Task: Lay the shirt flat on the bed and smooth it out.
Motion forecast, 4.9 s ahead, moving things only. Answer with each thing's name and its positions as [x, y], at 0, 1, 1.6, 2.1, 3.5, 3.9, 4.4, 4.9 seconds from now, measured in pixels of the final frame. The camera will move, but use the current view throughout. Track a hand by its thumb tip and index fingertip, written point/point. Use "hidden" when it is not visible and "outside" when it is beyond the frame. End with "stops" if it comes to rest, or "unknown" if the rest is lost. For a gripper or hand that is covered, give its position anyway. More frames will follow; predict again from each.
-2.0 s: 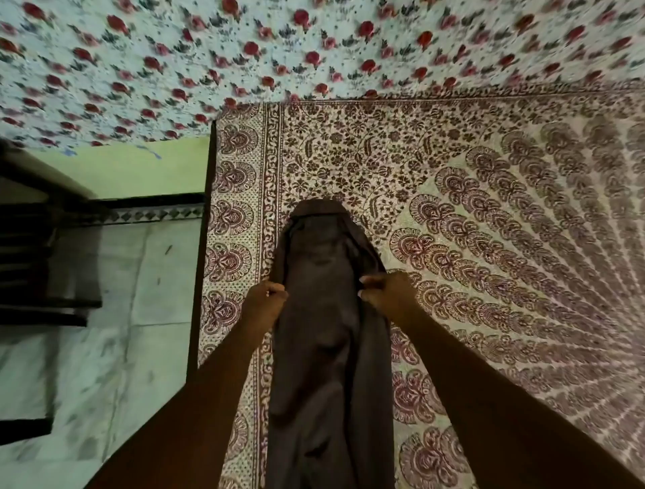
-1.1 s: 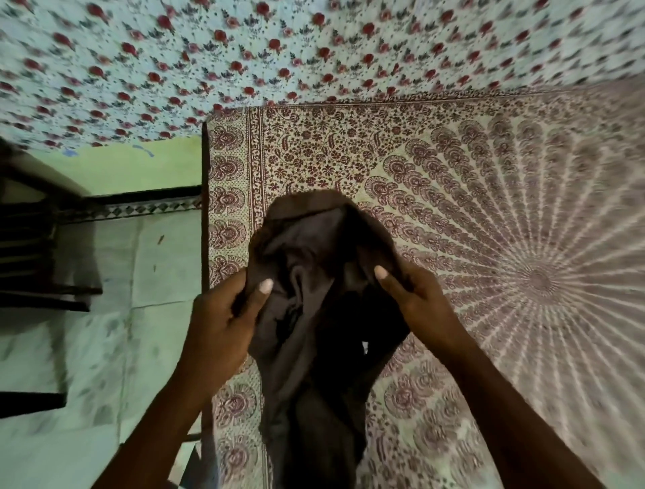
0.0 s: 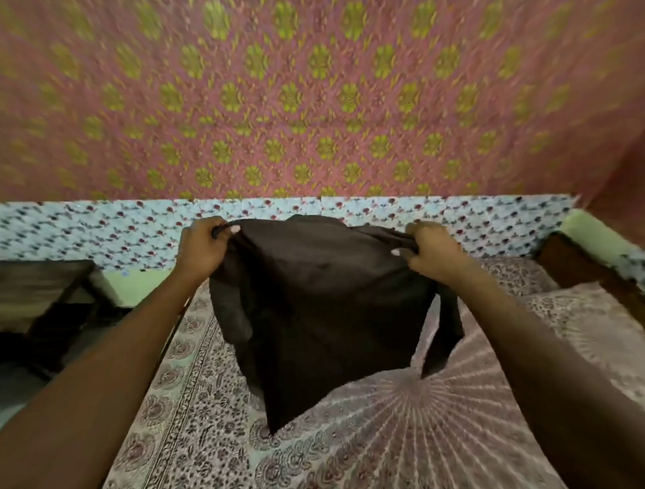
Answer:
dark brown long-sleeved shirt: [328, 302] [483, 427] [487, 449] [420, 381] [387, 354] stops
left hand: [237, 226]/[230, 238] [343, 333]/[334, 347] [332, 327]/[349, 329] [334, 326]/[334, 310] [339, 312]/[343, 311] [352, 312]/[348, 307] [361, 306]/[360, 297] [378, 338]/[362, 315]
right hand: [395, 248]/[413, 246] [591, 385]/[580, 371] [564, 343]/[557, 341] [481, 324]/[475, 315] [409, 310]/[408, 314] [400, 319]/[399, 310] [386, 327]/[391, 319] [400, 320]/[409, 312]

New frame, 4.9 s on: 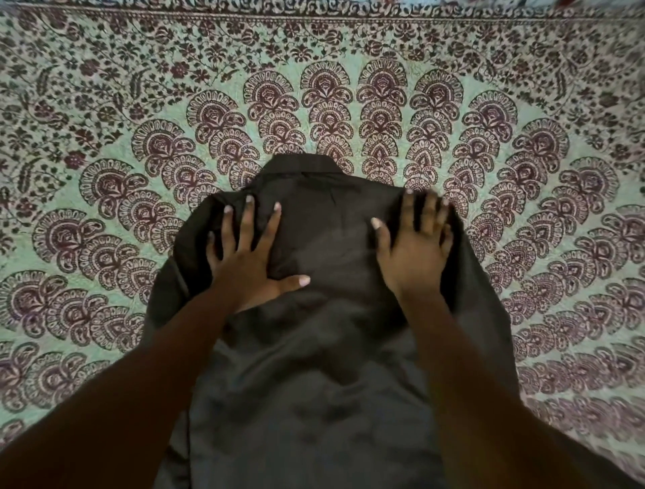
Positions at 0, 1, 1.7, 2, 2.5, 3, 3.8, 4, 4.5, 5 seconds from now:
dark brown long-sleeved shirt: [322, 348] [324, 371] [307, 388] [306, 394] [303, 407] [311, 428] [304, 424] stops
left hand: [311, 278]/[275, 206] [310, 288]/[285, 211] [190, 348]/[182, 304] [153, 376]/[154, 334] [120, 457]/[107, 413] outside outside outside outside outside
right hand: [379, 221]/[409, 192] [366, 272]/[383, 234] [328, 361]/[329, 316] [411, 338]/[437, 301] [402, 401]/[441, 365] outside/[463, 462] outside outside outside outside

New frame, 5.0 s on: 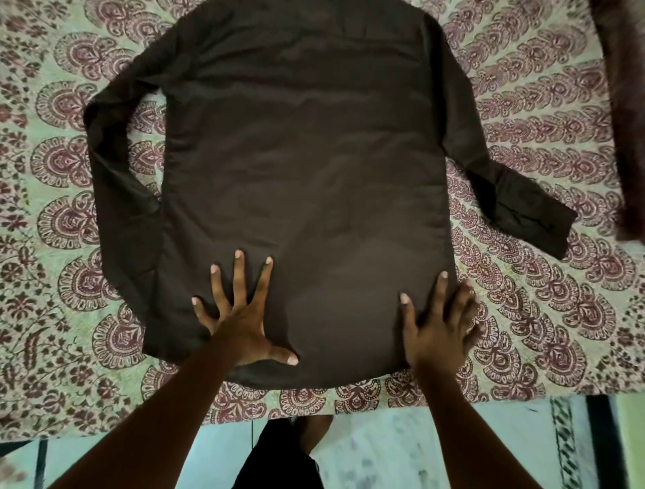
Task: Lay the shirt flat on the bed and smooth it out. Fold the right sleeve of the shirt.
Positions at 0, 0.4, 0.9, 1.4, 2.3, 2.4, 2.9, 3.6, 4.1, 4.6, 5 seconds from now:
dark brown long-sleeved shirt: [304, 187] [304, 187] [304, 187] [305, 164] [333, 133] [350, 124] [488, 53] [438, 78] [338, 104] stops
left hand: [305, 359]/[265, 257] [306, 360]/[267, 256] [375, 315]/[367, 235] [466, 194]/[451, 172] [472, 174]/[446, 168] [480, 162]/[457, 170] [552, 79]/[524, 53] [556, 98]/[536, 64] [459, 57]/[452, 33] [436, 58]/[429, 29] [426, 66]/[415, 33]
right hand: [406, 297]/[444, 274] [337, 275]/[356, 238] [420, 258]/[432, 225] [508, 223]/[513, 201] outside outside outside outside [520, 74]/[526, 47] [487, 72]/[502, 48] [435, 42]/[430, 16]

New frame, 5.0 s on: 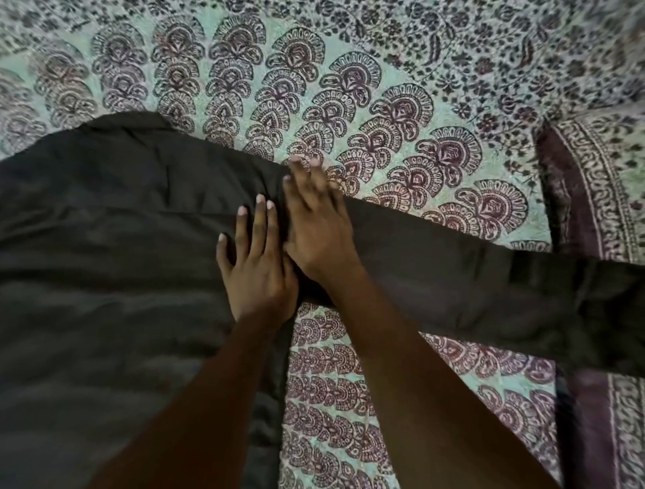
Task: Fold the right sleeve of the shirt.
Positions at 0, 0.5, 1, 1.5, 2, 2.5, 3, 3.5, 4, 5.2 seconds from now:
dark brown long-sleeved shirt: [136, 302] [136, 302] [136, 302] [136, 302] [136, 302] [254, 287] [129, 360] stops
left hand: [282, 248]/[264, 207] [287, 243]/[277, 206] [423, 301]/[421, 249] [474, 333]/[456, 266] [476, 337]/[455, 266] [475, 336]/[457, 267] [473, 336]/[458, 268] [287, 357]/[256, 309] [210, 380]/[184, 325] outside/[162, 484]
right hand: [290, 219]/[291, 179] [418, 252]/[456, 223] [466, 293]/[491, 254] [589, 369]/[619, 313] outside outside [633, 355]/outside [322, 304]/[328, 258] [291, 395]/[257, 338] outside/[244, 474]

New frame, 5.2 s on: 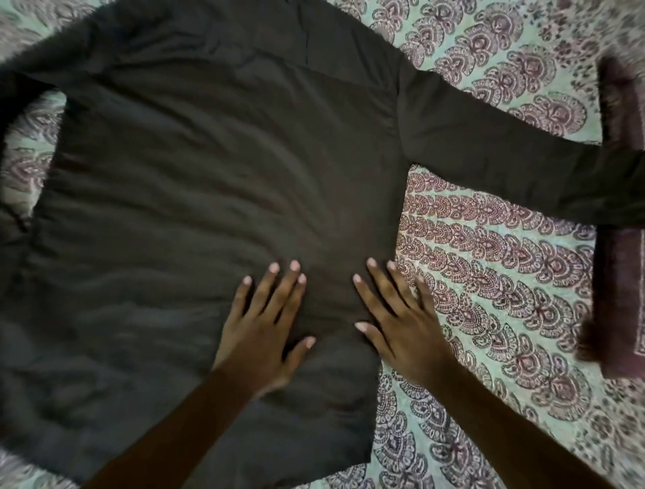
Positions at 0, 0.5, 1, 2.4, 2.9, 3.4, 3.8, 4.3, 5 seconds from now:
left hand: [308, 337]/[294, 279] [264, 390]/[267, 348] [207, 437]/[214, 376] [165, 413]/[169, 344] [151, 449]/[157, 378] [54, 459]/[49, 395] [13, 432]/[6, 377] [6, 393]/[11, 338] [29, 271]/[40, 228]
right hand: [362, 320]/[363, 277] [348, 422]/[371, 380] [264, 316]/[297, 281] [316, 422]/[374, 421] [303, 431]/[363, 421] [268, 420]/[324, 398] [99, 350]/[117, 296] [63, 324]/[84, 270] [107, 233]/[120, 187]

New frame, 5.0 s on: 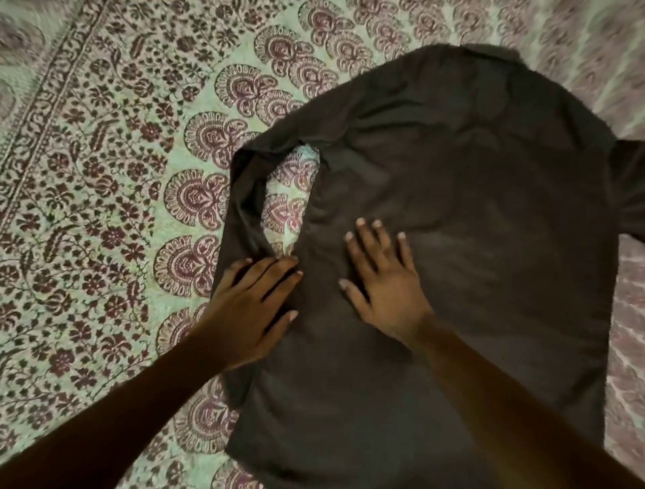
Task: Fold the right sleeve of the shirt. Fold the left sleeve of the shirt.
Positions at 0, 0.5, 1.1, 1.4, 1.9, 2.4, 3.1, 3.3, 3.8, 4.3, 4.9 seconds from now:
dark brown long-sleeved shirt: [453, 272] [465, 247] [435, 243] [424, 239] [402, 239] [397, 247] [352, 215] [347, 208] [321, 178] [250, 109] [297, 145]
left hand: [291, 309]/[294, 269] [279, 226]/[280, 203] [241, 203]/[217, 194] [172, 184]/[161, 169] [147, 202]/[168, 167] [163, 173]/[177, 138] [83, 96]/[92, 65] [59, 48]/[50, 57] [33, 52]/[24, 40] [41, 7]/[29, 8] [81, 85]/[88, 45]
right hand: [344, 277]/[353, 235] [329, 210]/[336, 181] [235, 150]/[248, 181] [259, 136]/[252, 127] [264, 131]/[234, 128] [224, 172]/[226, 168] [178, 107]/[190, 108] [188, 142]/[203, 130] [163, 109]/[187, 122] [156, 126]/[162, 126] [140, 83]/[166, 63]

